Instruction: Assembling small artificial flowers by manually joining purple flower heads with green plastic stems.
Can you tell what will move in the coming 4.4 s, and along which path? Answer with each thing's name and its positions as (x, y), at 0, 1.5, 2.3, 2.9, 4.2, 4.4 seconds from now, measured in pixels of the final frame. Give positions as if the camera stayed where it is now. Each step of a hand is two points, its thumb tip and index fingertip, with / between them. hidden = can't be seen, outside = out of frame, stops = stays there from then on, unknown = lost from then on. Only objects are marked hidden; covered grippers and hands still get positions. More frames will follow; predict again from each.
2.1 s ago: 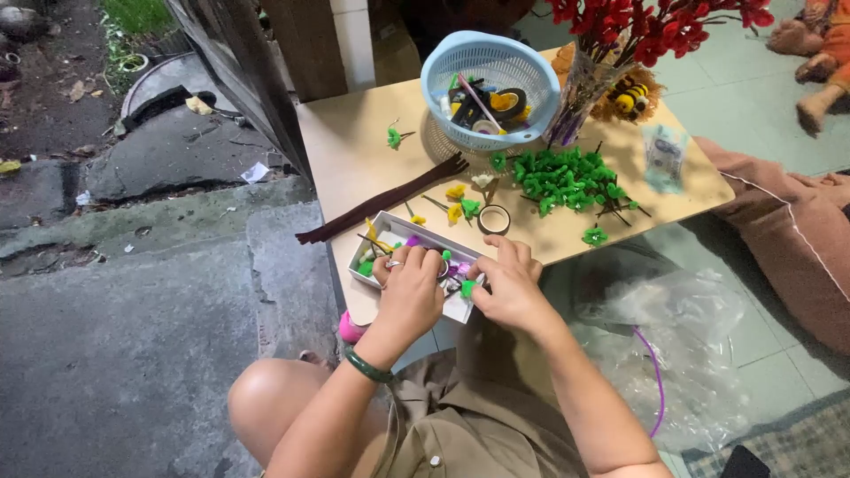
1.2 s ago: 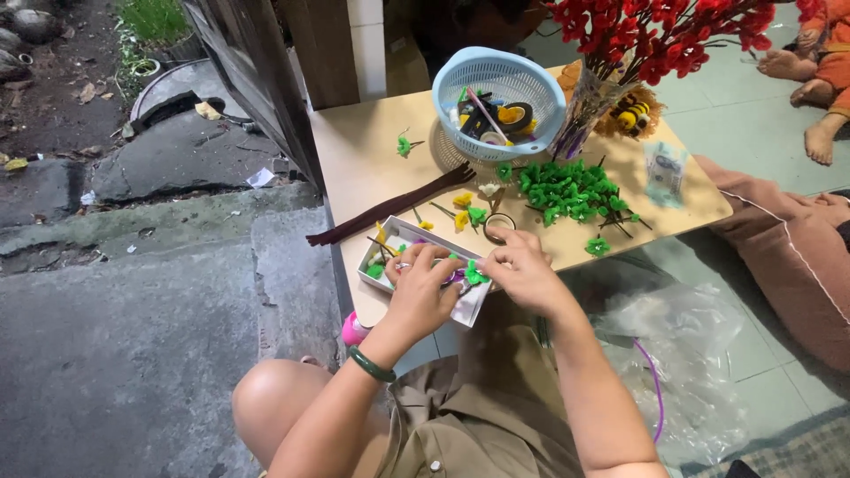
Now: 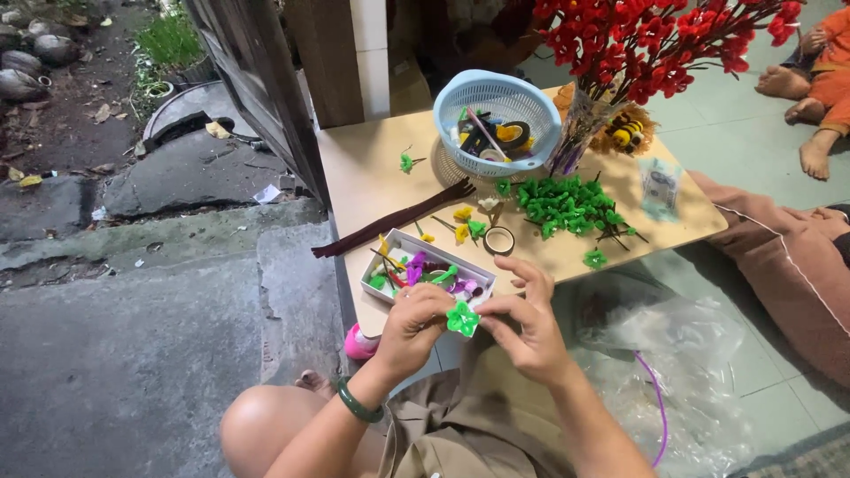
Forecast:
green five-petal artificial flower: (462, 320) (471, 356) (465, 337) (465, 340) (460, 325) (460, 328)
left hand: (454, 313)/(460, 318) (462, 343)/(472, 348) (458, 337)/(452, 334) (459, 340)/(451, 342) (462, 328)/(452, 322) (462, 326)/(454, 324)
right hand: (480, 320)/(475, 309) (486, 343)/(472, 341) (485, 344)/(481, 335) (483, 333)/(478, 336) (487, 330)/(481, 322) (483, 324)/(476, 329)

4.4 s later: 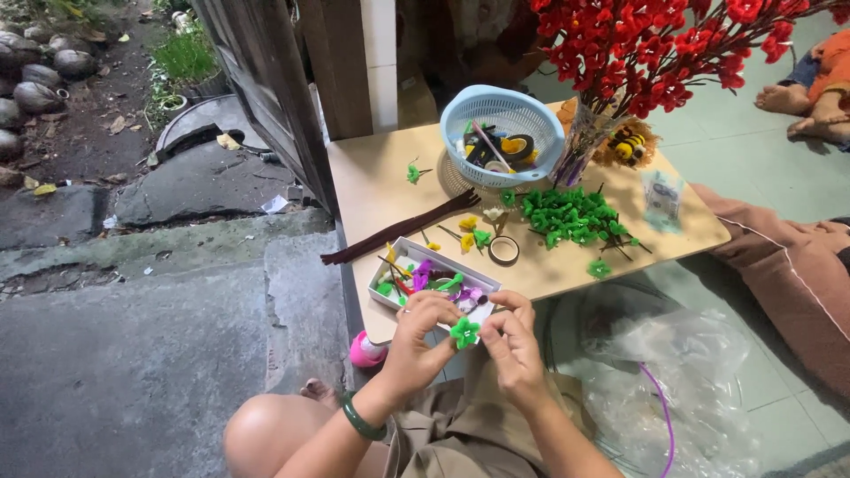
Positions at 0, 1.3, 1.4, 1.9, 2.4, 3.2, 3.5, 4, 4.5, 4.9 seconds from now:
green five-petal artificial flower: (465, 333) (469, 332) (468, 332) (465, 336) (472, 360) (458, 340) (465, 336) (469, 337) (469, 365) (473, 367)
left hand: (467, 331)/(460, 329) (468, 338)/(458, 347) (468, 339)/(457, 346) (464, 342)/(472, 341) (472, 370)/(471, 378) (460, 340)/(451, 342) (468, 338)/(457, 335) (470, 345)/(456, 347) (461, 353)/(467, 356) (465, 353)/(469, 361)
right hand: (488, 329)/(481, 335) (482, 341)/(482, 330) (484, 342)/(476, 332) (482, 341)/(481, 325) (482, 349)/(483, 347) (485, 364)/(495, 350) (482, 345)/(483, 337) (481, 348)/(483, 340) (485, 356)/(487, 344) (487, 369)/(484, 354)

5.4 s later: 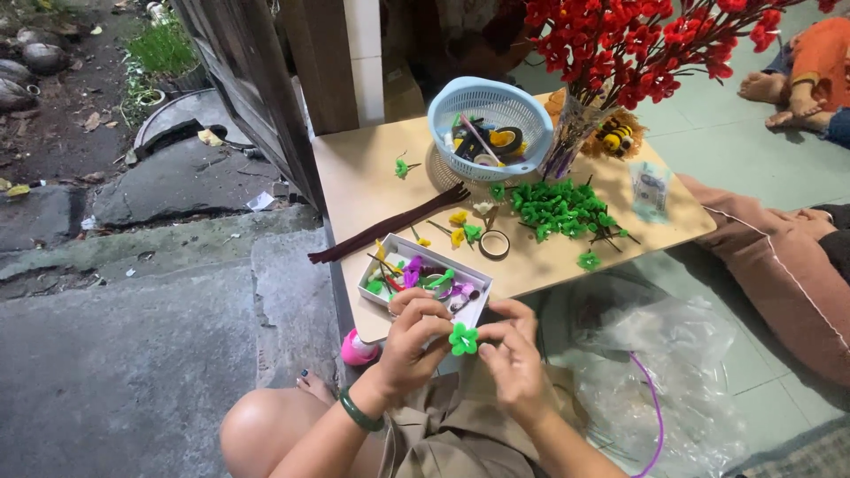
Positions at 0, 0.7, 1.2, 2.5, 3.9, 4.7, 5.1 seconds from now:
green five-petal artificial flower: (462, 340) (477, 330) (468, 229) (469, 237) stops
left hand: (454, 332)/(451, 331) (471, 334)/(472, 324) (400, 273)/(388, 246) (346, 296)/(350, 255) (372, 272)/(373, 266) (374, 269)/(382, 260) (403, 282)/(404, 271)
right hand: (485, 347)/(476, 340) (488, 331)/(488, 340) (476, 227)/(480, 224) (456, 282)/(448, 279) (458, 266)/(455, 264) (414, 278)/(420, 270) (412, 271)/(417, 265)

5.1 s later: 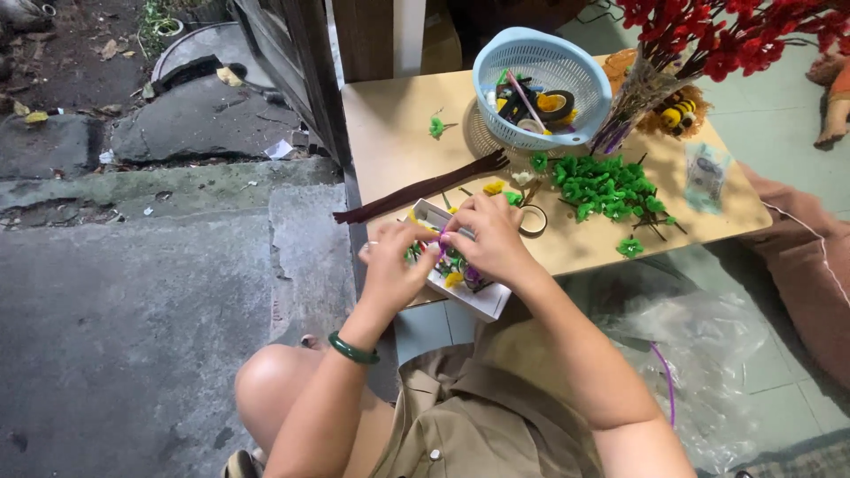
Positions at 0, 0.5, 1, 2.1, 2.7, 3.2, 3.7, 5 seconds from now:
small purple petal: (474, 272) (474, 272) (474, 272) (474, 272) (457, 271) (466, 243) (461, 256) hidden
left hand: (434, 252)/(437, 240) (443, 265)/(446, 252) (431, 255)/(436, 251) (438, 263)/(439, 252) (427, 258)/(429, 255) (433, 256)/(434, 257) (445, 268)/(448, 266) (446, 254)/(451, 244)
right hand: (444, 241)/(450, 236) (467, 252)/(453, 224) (486, 280)/(475, 275) (472, 248)/(472, 255) (459, 279)/(456, 271) (485, 247)/(485, 239) (472, 256)/(492, 216) (453, 264)/(478, 220)

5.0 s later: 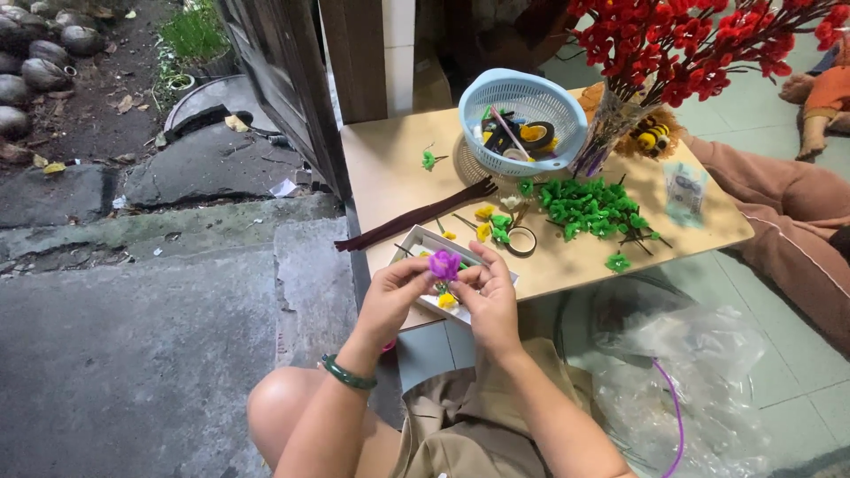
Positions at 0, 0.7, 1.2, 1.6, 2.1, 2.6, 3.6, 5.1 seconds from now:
purple flower head: (445, 264) (451, 266) (443, 264) (453, 281) (427, 264) (391, 251) (415, 241) (443, 297)
left hand: (441, 274)/(445, 265) (450, 286)/(456, 271) (445, 273)/(455, 271) (450, 287)/(456, 280) (418, 266)/(414, 252) (383, 252)/(385, 234) (404, 242)/(409, 235) (433, 297)/(434, 286)
right hand: (448, 285)/(470, 242) (453, 282)/(483, 253) (438, 289)/(461, 260) (461, 283)/(451, 270) (478, 256)/(473, 222) (440, 263)/(436, 256) (448, 259)/(445, 248) (446, 315)/(447, 299)

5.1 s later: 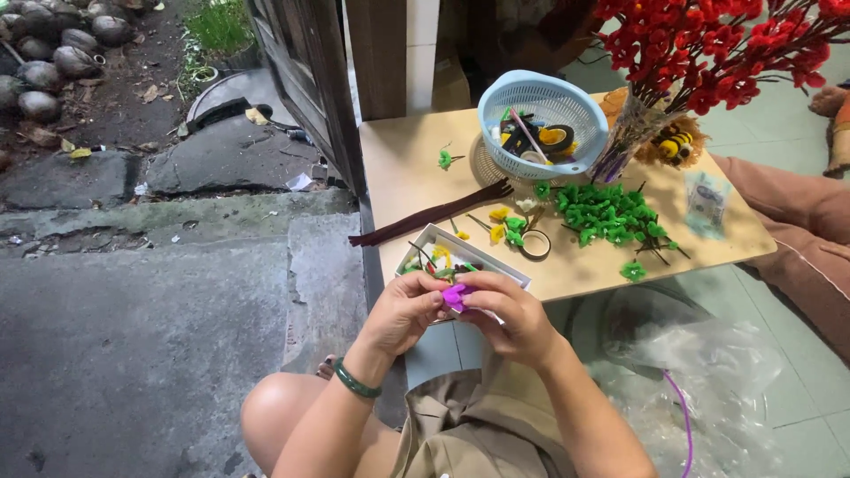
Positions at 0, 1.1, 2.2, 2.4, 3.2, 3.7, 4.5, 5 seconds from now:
purple flower head: (456, 297) (457, 263) (432, 237) (432, 242) (455, 249) (447, 255) (467, 264) (469, 263)
green stem piece: hidden hidden hidden hidden (485, 267) (469, 300) (485, 271) (483, 266)
left hand: (445, 297)/(446, 286) (441, 250)/(449, 248) (416, 237)/(422, 228) (418, 238)/(425, 228) (447, 252)/(455, 244) (436, 249)/(446, 241) (451, 258)/(463, 249) (452, 258)/(463, 246)
right hand: (458, 315)/(460, 300) (474, 270)/(480, 264) (475, 278)/(476, 275) (478, 268)/(481, 264) (466, 260)/(461, 244) (456, 292)/(451, 268) (481, 268)/(474, 246) (486, 267)/(516, 220)

